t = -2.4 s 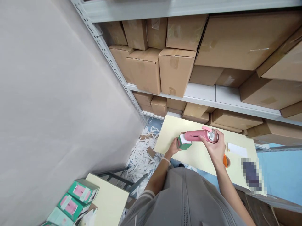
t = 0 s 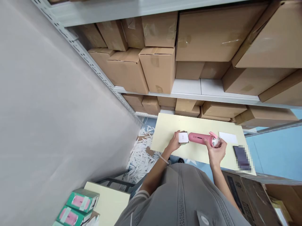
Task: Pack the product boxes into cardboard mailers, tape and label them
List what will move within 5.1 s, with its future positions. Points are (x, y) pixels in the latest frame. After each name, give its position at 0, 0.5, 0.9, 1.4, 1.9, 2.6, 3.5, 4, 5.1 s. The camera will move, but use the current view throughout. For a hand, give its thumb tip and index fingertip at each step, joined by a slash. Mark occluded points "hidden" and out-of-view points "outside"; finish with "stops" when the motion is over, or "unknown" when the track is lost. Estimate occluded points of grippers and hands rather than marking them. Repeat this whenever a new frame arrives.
pink bottle with silver cap: (204, 139) (198, 138) (197, 139) (192, 144) (190, 137) (181, 140) (182, 139) (181, 140) hidden
left hand: (183, 144)/(182, 131) (185, 146)/(178, 131) (177, 136)/(174, 131) (176, 136)/(175, 133) (176, 136)/(173, 132) (173, 138)/(173, 129) (174, 141)/(172, 132) (175, 140)/(173, 131) (173, 140)/(173, 132)
right hand: (207, 140)/(218, 140) (201, 138)/(211, 137) (199, 141)/(210, 136) (193, 147)/(200, 138) (190, 142)/(196, 133) (182, 143)/(180, 135) (183, 144)/(182, 134) (180, 144)/(178, 139) (181, 138)/(182, 140)

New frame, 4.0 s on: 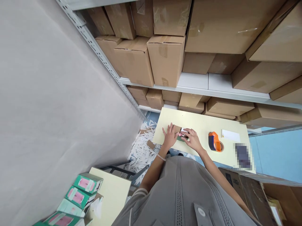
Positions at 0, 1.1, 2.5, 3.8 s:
green product box with white lid: (181, 134) (180, 134) (187, 134) (188, 137)
left hand: (178, 133)/(176, 125) (175, 134)/(176, 126) (188, 131)/(185, 122) (191, 134)/(189, 126)
right hand: (182, 138)/(180, 133) (183, 132)/(184, 134) (188, 136)/(188, 130) (187, 141)/(189, 130)

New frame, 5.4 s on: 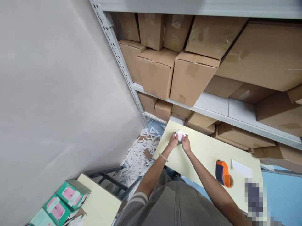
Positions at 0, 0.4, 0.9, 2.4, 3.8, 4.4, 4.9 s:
green product box with white lid: (180, 136) (177, 126) (176, 126) hidden hidden hidden hidden
left hand: (177, 134)/(176, 132) (174, 124)/(169, 119) (174, 125)/(171, 119) unknown
right hand: (183, 135)/(182, 135) (178, 124)/(182, 121) (179, 126)/(181, 121) outside unknown

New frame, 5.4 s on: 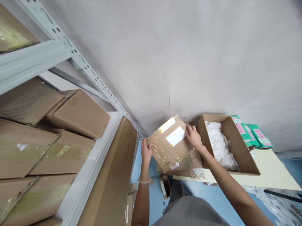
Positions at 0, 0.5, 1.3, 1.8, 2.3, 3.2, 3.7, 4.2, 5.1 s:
brown cardboard mailer with white labels: (171, 142) (298, 210) outside hidden hidden hidden hidden hidden hidden
left hand: (151, 144)/(147, 136) (250, 162)/(258, 149) outside unknown
right hand: (188, 131)/(187, 125) outside unknown

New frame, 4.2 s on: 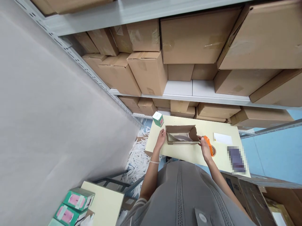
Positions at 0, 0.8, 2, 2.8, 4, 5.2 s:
white packing sheet: (181, 137) hidden (132, 134) hidden hidden hidden
right hand: (202, 139)/(196, 136) (199, 140)/(197, 136) (198, 139)/(195, 137) (198, 140)/(196, 136) (194, 143)/(194, 133) (197, 137)/(193, 127)

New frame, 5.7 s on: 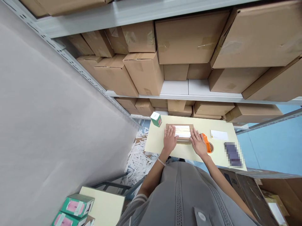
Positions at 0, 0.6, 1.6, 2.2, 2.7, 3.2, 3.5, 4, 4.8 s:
brown cardboard mailer with white labels: (180, 132) (184, 131) (182, 132) (177, 135) (176, 138) stops
orange and blue tape dispenser: (206, 143) (206, 141) (208, 126) (189, 128) (188, 128) (187, 129) (185, 129) (181, 129) (182, 134)
left hand: (179, 136)/(176, 126) (185, 139)/(183, 128) (182, 138)/(182, 128) (177, 129)/(179, 127) (180, 125)/(182, 126) (181, 130)/(181, 128) (180, 129)/(179, 127) (168, 129)/(165, 127) (172, 141)/(170, 135)
right hand: (191, 139)/(191, 130) (202, 145)/(205, 140) (214, 120)/(212, 123) (195, 120)/(194, 123) (194, 120)/(193, 124) (193, 121)/(195, 126) (191, 122)/(199, 127) (188, 122)/(196, 128) (188, 125)/(197, 130)

